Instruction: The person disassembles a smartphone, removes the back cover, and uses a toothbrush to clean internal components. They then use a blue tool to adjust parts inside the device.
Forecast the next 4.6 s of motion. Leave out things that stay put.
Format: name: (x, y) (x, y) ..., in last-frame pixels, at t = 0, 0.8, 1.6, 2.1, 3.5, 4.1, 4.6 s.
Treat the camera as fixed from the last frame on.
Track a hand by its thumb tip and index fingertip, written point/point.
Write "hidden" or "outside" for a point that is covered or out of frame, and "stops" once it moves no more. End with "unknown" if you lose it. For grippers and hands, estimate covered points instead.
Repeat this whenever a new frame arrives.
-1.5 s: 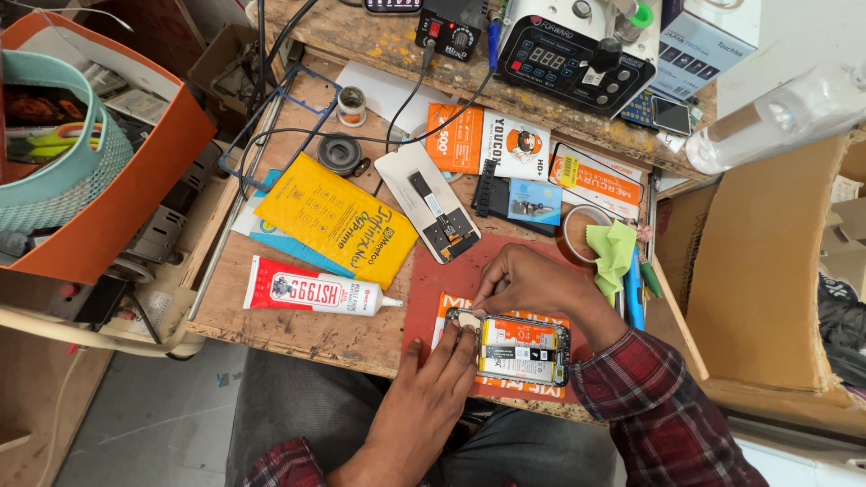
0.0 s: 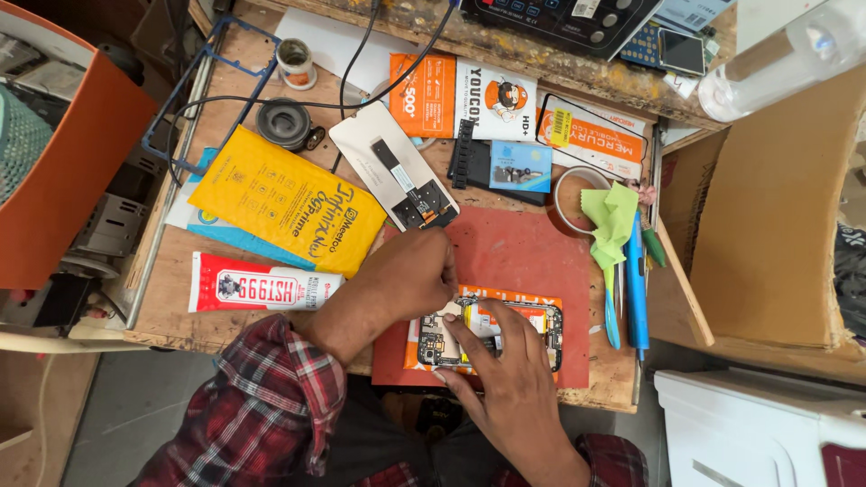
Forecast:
left hand: (445, 292)/(441, 288) (445, 294)/(441, 289) (444, 293)/(439, 288) (445, 292)/(440, 287) (420, 396)/(432, 335) (418, 400)/(436, 337) (419, 406)/(434, 345)
right hand: (441, 370)/(451, 318) (437, 372)/(465, 305) (436, 376)/(464, 311) (441, 377)/(469, 324) (490, 360)/(464, 328) (474, 366)/(459, 332) (475, 376)/(451, 341)

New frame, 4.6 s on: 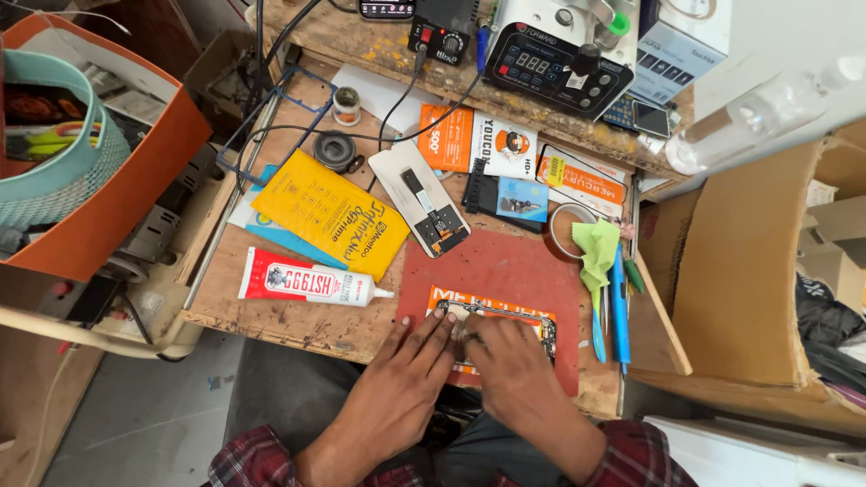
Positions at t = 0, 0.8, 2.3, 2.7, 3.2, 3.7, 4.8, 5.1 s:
left hand: (435, 392)/(449, 337) (442, 388)/(456, 334) stops
right hand: (483, 366)/(464, 334) (478, 332)/(473, 322) (469, 327)/(476, 317) (465, 330)/(479, 314) (489, 304)/(485, 287) (482, 323)/(478, 312) (487, 350)/(475, 323) (488, 350)/(477, 324)

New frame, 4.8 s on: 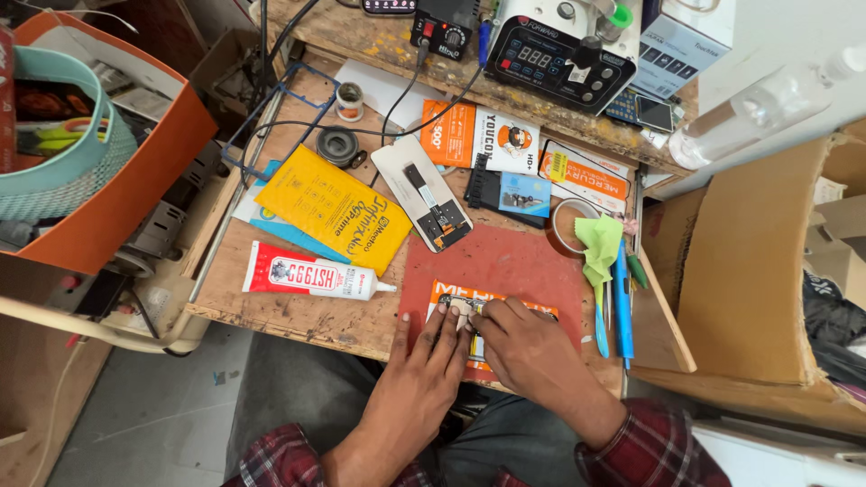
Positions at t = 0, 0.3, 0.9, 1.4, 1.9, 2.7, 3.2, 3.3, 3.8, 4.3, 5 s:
black phone inner back cover: hidden hidden outside outside outside (508, 267) (501, 267) (499, 268) (499, 267) (516, 269) (520, 274)
left hand: (446, 383)/(460, 324) (448, 382)/(460, 326) (446, 388)/(459, 329) (458, 364)/(462, 322) (455, 356)/(458, 320) (447, 384)/(458, 325) (448, 379)/(460, 324) (448, 378)/(461, 325) (439, 385)/(463, 325) (513, 273)/(518, 237) (523, 261)/(524, 249)
right hand: (487, 346)/(476, 319) (488, 346)/(478, 320) (496, 346)/(479, 323) outside outside (569, 274)/(554, 261) (532, 277)/(535, 258) (531, 272)/(533, 256) (542, 265)/(539, 258) (547, 266)/(541, 260) (562, 264)/(556, 254)

